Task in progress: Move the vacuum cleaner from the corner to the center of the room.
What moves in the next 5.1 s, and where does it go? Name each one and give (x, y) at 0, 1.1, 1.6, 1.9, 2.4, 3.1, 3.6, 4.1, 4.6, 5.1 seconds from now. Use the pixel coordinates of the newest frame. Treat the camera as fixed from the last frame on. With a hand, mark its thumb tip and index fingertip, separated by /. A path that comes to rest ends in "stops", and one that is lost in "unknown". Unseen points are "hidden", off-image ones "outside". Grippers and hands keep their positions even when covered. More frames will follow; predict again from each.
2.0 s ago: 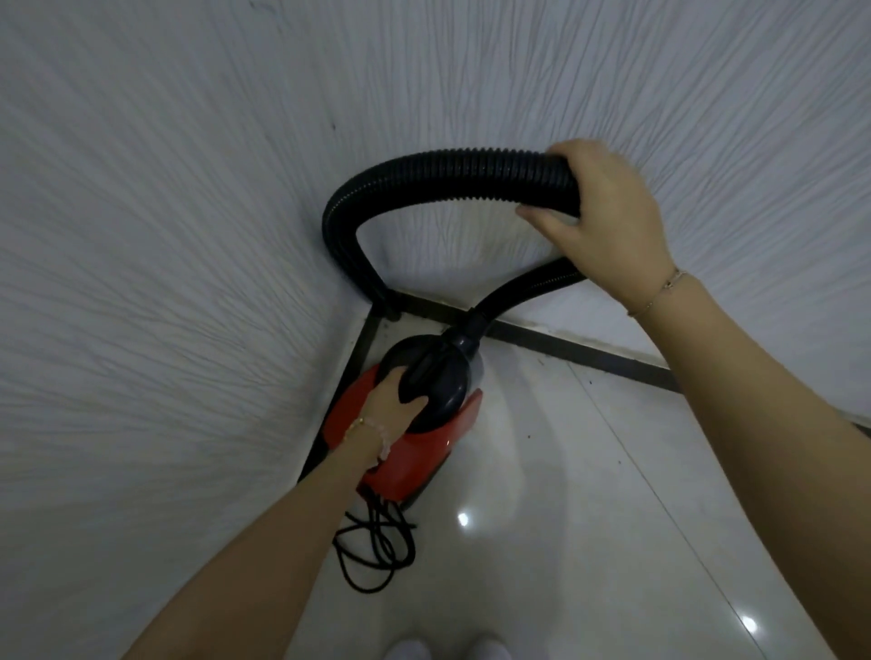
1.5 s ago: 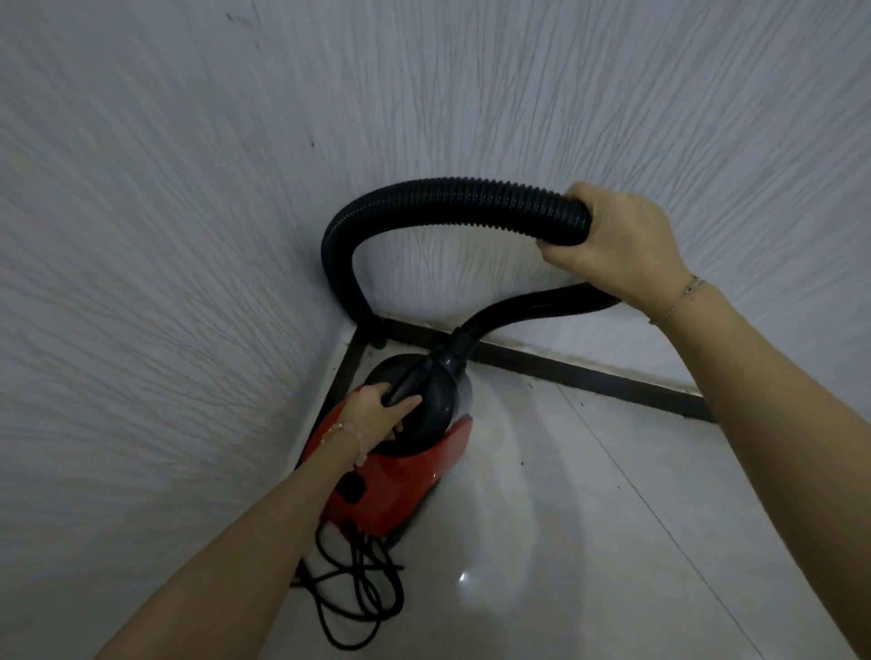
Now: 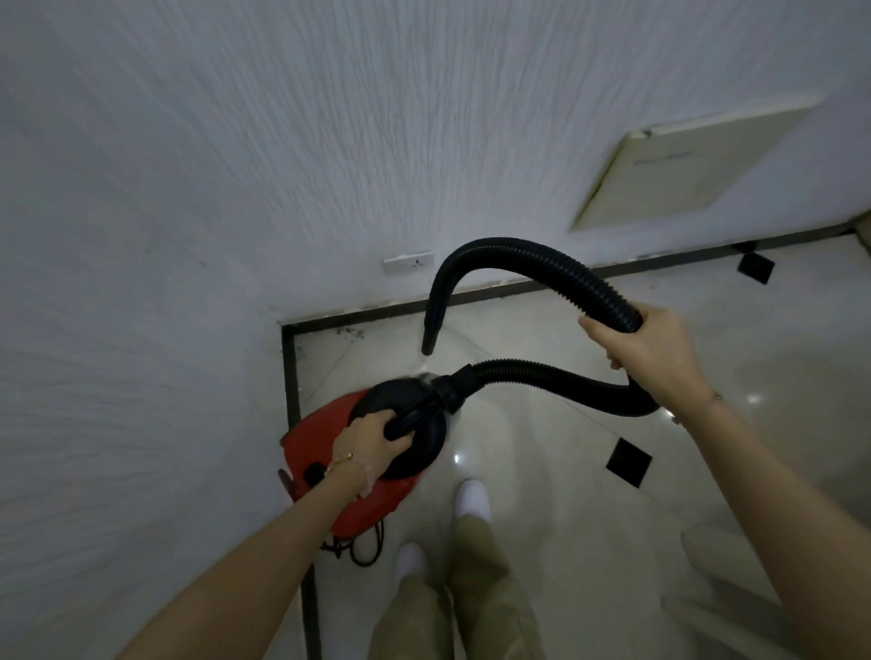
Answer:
red and black vacuum cleaner: (370, 446) (724, 302) outside outside outside outside outside stops
black ribbed vacuum hose: (585, 288) outside outside outside outside outside outside outside outside outside
left hand: (412, 432)/(401, 438) (842, 289)/(831, 288) outside outside outside outside outside outside outside outside
right hand: (580, 315)/(600, 335) outside outside outside outside outside outside outside outside outside

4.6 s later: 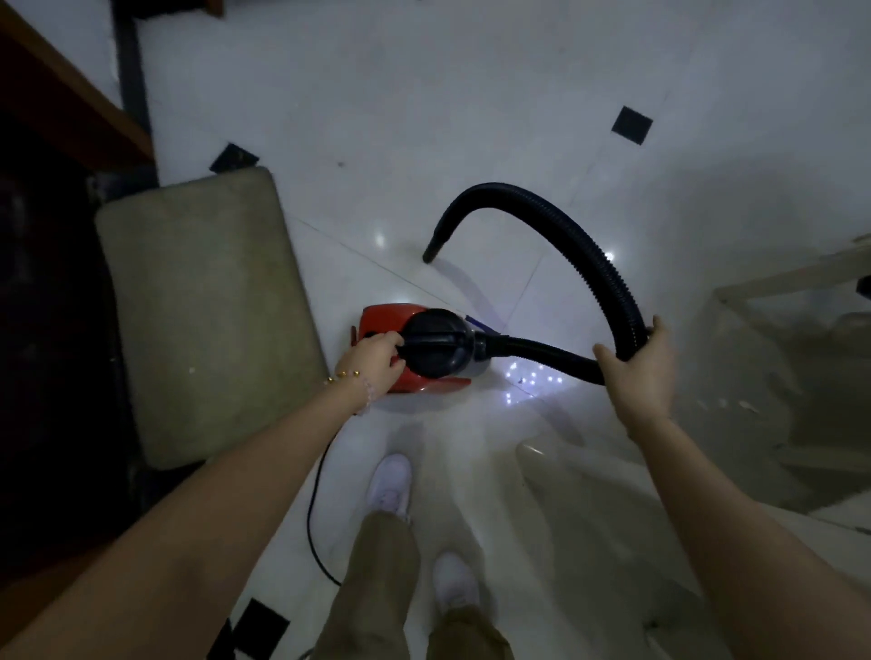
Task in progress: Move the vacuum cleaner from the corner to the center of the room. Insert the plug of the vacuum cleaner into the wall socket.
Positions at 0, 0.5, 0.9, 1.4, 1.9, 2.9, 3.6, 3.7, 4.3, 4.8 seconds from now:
black ribbed vacuum hose: (606, 283) outside stops
black power plug with cord: (314, 544) (314, 544) (314, 544) (314, 544) (314, 544) outside outside outside outside outside
left hand: (398, 361)/(397, 343) outside outside outside outside outside outside outside outside outside
right hand: (596, 345)/(648, 315) (423, 632)/(421, 597) outside outside outside outside outside outside outside outside

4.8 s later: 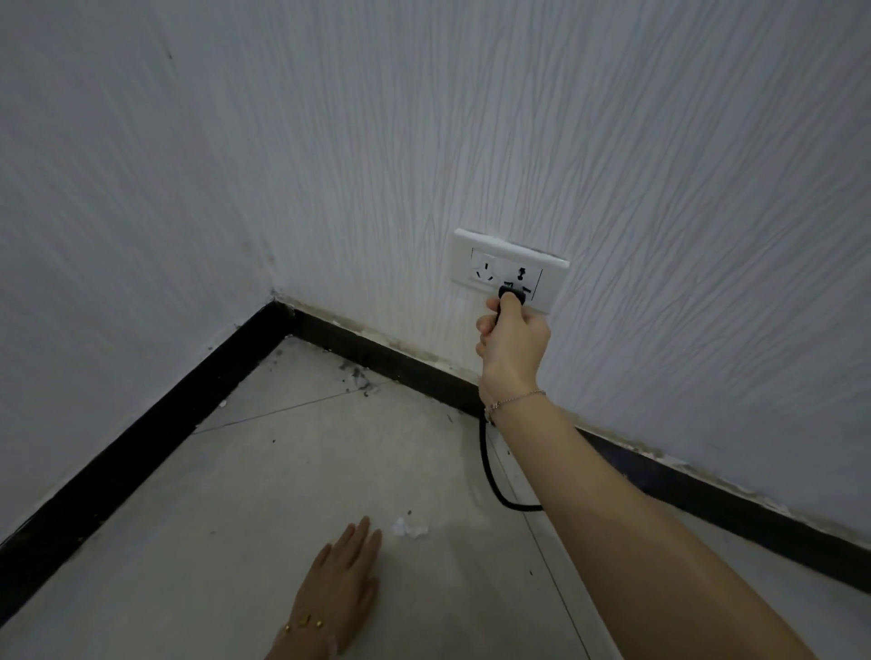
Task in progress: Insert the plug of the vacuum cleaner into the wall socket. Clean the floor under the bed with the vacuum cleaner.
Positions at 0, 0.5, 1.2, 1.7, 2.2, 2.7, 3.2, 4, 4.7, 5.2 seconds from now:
left hand: (375, 585)/(379, 553) (373, 593)/(375, 552) (376, 565)/(383, 519) outside unknown
right hand: (505, 297)/(487, 303) (510, 287)/(498, 292) (543, 366)/(529, 366) unknown

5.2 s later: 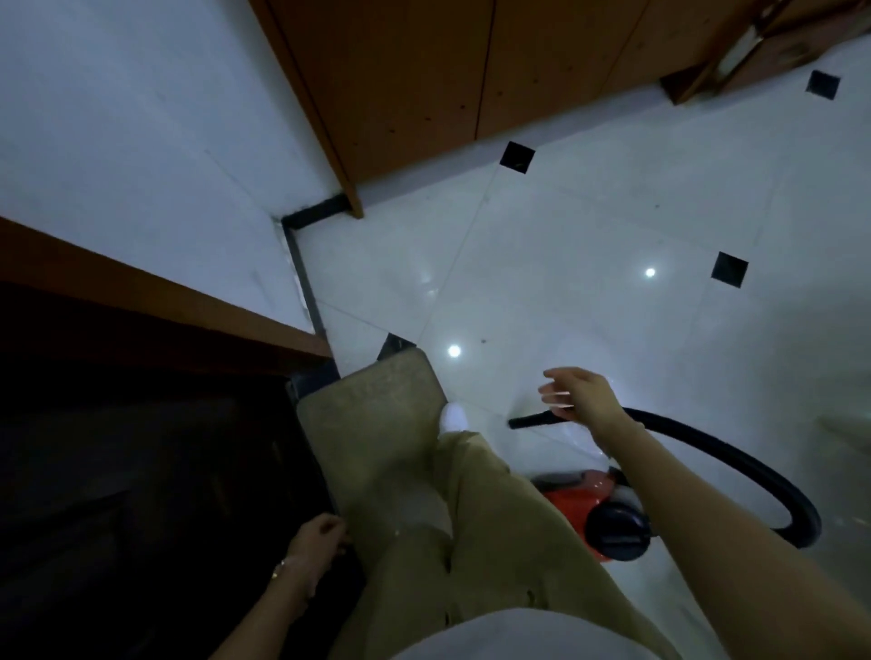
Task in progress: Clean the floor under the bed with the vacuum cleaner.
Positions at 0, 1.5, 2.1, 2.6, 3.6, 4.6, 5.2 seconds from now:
black ribbed vacuum hose: (755, 469) (755, 469) (755, 469) (804, 487) outside (766, 529) outside
left hand: (343, 524)/(351, 530) (601, 237)/(598, 245) (787, 426)/(773, 431) (697, 429)/(691, 436) (848, 520)/(857, 502) (747, 511)/(749, 494) (819, 485)/(813, 470)
right hand: (555, 374)/(542, 375) (699, 438)/(689, 427) (701, 488)/(700, 477) (625, 469)/(629, 468) (649, 543)/(652, 540) (598, 502)/(576, 541) (803, 509)/(773, 514)

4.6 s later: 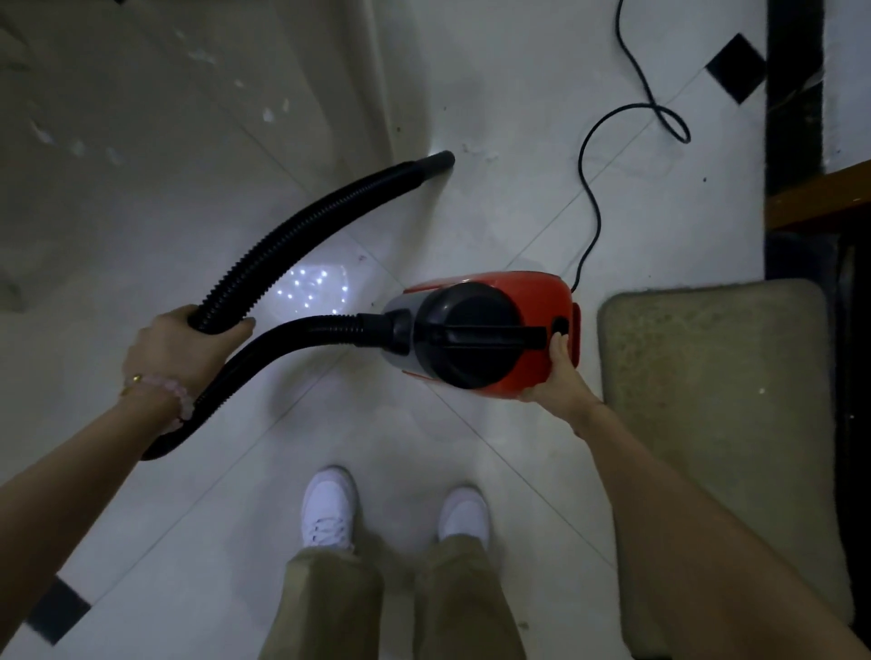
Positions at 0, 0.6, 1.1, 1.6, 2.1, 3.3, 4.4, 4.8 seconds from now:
black ribbed vacuum hose: (238, 293) outside outside outside outside outside outside outside
left hand: (254, 317)/(230, 338) (49, 393)/(44, 432) outside outside outside outside (85, 305)/(84, 302) (66, 326)/(93, 310)
right hand: (504, 384)/(556, 322) (127, 339)/(202, 310) outside/(11, 256) outside outside outside/(16, 181) (52, 191)/(93, 169) (47, 199)/(84, 182)

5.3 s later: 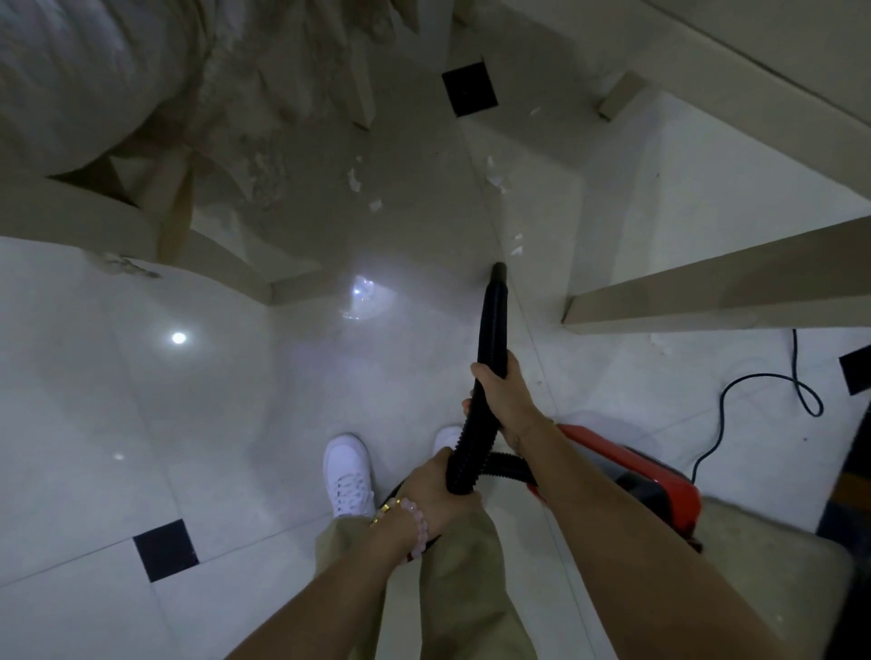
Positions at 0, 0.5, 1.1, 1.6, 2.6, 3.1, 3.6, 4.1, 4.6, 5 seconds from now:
black ribbed vacuum hose: (476, 435) (491, 406) (496, 393) (482, 356) (475, 327) (476, 303) (481, 282) (504, 256) (452, 332) (409, 408)
left hand: (479, 484)/(469, 470) (491, 455)/(476, 442) (500, 439)/(485, 430) (479, 403)/(470, 370) (487, 360)/(471, 342) (482, 331)/(468, 317) (490, 312)/(467, 308) (493, 286)/(480, 282) (481, 381)/(464, 366) (434, 458)/(424, 430)
right hand: (470, 364)/(479, 351) (487, 341)/(497, 333) (483, 328)/(495, 316) (472, 289)/(476, 282) (449, 266)/(466, 246) (457, 246)/(464, 233) (466, 235)/(494, 206) (495, 195)/(518, 172) (421, 287)/(419, 246) (377, 351)/(374, 309)

